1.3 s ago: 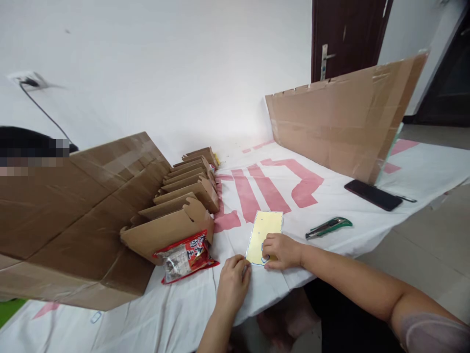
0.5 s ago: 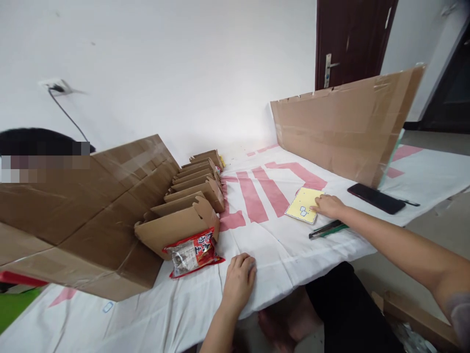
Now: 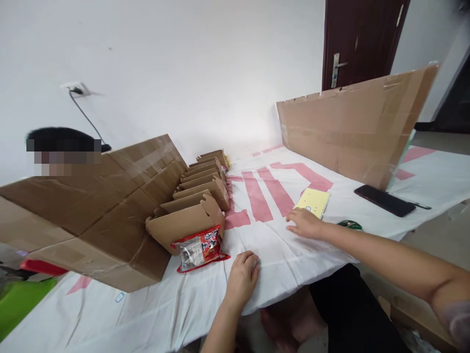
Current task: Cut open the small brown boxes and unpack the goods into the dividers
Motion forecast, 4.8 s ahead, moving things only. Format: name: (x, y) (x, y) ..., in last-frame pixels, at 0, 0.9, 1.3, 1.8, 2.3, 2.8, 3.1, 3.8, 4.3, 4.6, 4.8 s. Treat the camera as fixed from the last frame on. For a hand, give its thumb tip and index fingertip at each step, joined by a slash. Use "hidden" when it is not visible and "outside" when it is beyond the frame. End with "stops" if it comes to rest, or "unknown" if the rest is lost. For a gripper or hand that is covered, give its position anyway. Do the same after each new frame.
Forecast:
red snack packet: (200, 250) (201, 246) (200, 243) (202, 241) (203, 242) (203, 242) (203, 242) (203, 241) stops
left hand: (255, 264)/(259, 259) (214, 257)/(206, 247) (217, 252)/(207, 243) (222, 254)/(211, 241) (220, 264)/(219, 258) (224, 270)/(224, 260) (226, 269)/(224, 257) (233, 258)/(223, 242) (236, 252)/(228, 237) (235, 253)/(232, 237) (238, 257)/(242, 243)
right hand: (287, 228)/(287, 222) (250, 258)/(251, 257) stops

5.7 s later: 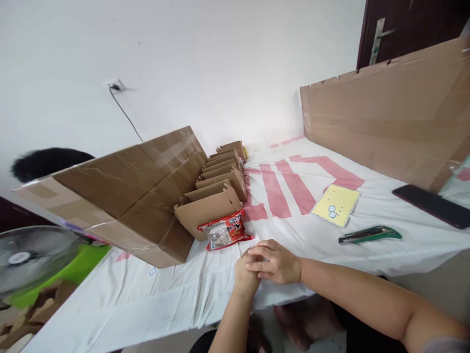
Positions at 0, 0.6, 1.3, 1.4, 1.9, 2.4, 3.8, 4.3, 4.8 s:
small pale paper cutout: hidden hidden hidden hidden hidden (150, 270) (152, 278) (188, 269) (245, 255)
left hand: (260, 261)/(264, 255) (261, 258)/(266, 252) (261, 258)/(264, 258) (260, 257)/(264, 258) (262, 255)/(263, 254) (254, 259)/(256, 255) (164, 276)/(159, 274) (231, 279)/(234, 272) (276, 286)/(282, 275)
right hand: (257, 277)/(247, 270) (257, 272)/(254, 269) (257, 266)/(265, 266) (258, 264)/(264, 265) (266, 243)/(267, 247) (264, 246)/(271, 251) (263, 250)/(271, 256) (264, 253)/(266, 254) (264, 257)/(259, 246)

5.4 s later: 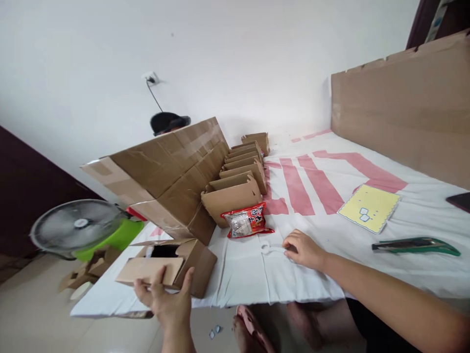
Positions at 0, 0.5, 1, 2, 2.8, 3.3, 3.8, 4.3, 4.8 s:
green utility knife: (415, 246) (415, 246) (415, 246) (415, 246) (415, 246) (415, 246) (399, 248) (340, 222) (244, 234)
small brown cardboard box: (169, 267) (231, 250) (237, 250) (244, 251) (290, 259) (271, 263) (250, 277) (242, 280) (233, 289)
small pale paper cutout: (269, 249) (269, 249) hidden hidden outside hidden hidden hidden hidden
left hand: (187, 268)/(161, 270) (253, 279)/(237, 258) (195, 249)/(186, 228) (211, 248)/(212, 243) (240, 247)/(241, 244) (237, 246)/(240, 243) (235, 252)/(240, 243) (241, 250)/(245, 241) (241, 251)/(239, 231)
right hand: (286, 253)/(284, 251) (289, 240)/(284, 237) (287, 247)/(280, 242) (296, 244)/(286, 234) outside unknown

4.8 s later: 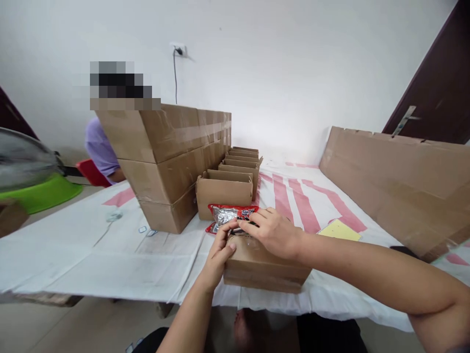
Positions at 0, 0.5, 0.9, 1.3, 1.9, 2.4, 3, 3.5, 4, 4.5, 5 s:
green utility knife: (248, 227) (305, 238) (330, 259) (341, 281) stops
clear tape strip: (254, 240) (254, 240) (254, 240) (254, 240) (253, 243) (258, 246) (277, 269) hidden hidden hidden hidden
left hand: (234, 244)/(235, 224) (235, 243)/(240, 230) (235, 242)/(240, 234) (235, 242)/(241, 234) (235, 242)/(241, 235) (235, 244)/(242, 241) (238, 244)/(244, 241) (237, 244)/(244, 240) (237, 244)/(243, 240) (239, 243)/(245, 240) (231, 239)/(232, 228)
right hand: (252, 229)/(243, 224) (311, 234)/(296, 236) (333, 264)/(320, 252) (322, 251)/(313, 243) (258, 234)/(257, 236) (264, 247)/(263, 254) (287, 269)/(288, 276) (344, 352)/(346, 351) (358, 346)/(355, 349) (302, 265)/(295, 234) (300, 258)/(295, 247)

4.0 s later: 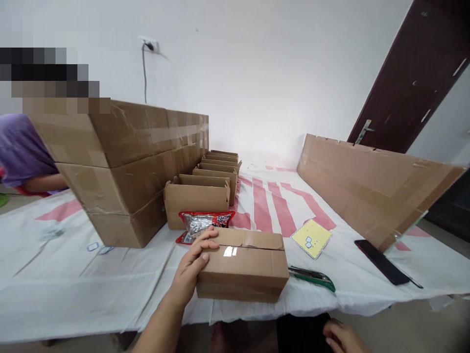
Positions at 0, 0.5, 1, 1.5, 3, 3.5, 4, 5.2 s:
small brown cardboard box: (242, 265) (241, 266) (238, 263) (245, 276) (245, 258) (265, 255) (248, 242) (228, 265)
purple tissue pack: hidden hidden hidden (250, 273) hidden hidden (242, 253) (244, 184)
left hand: (207, 254)/(215, 249) (209, 252)/(216, 249) (200, 250)/(203, 237) (212, 318)/(229, 315) (234, 283)/(234, 286) (233, 272)/(230, 274) (211, 269)/(208, 272) (254, 181)/(227, 156)
right hand: (329, 338)/(326, 342) (272, 269)/(267, 237) (271, 261)/(266, 251) (294, 291)/(270, 283) unknown

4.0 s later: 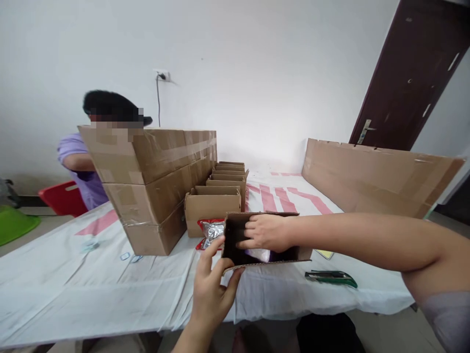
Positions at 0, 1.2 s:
small brown cardboard box: (266, 240) (251, 261)
purple tissue pack: (260, 253) (257, 190)
left hand: (236, 266)/(234, 268) (267, 186)/(241, 166)
right hand: (261, 248)/(247, 248) (267, 180)/(269, 177)

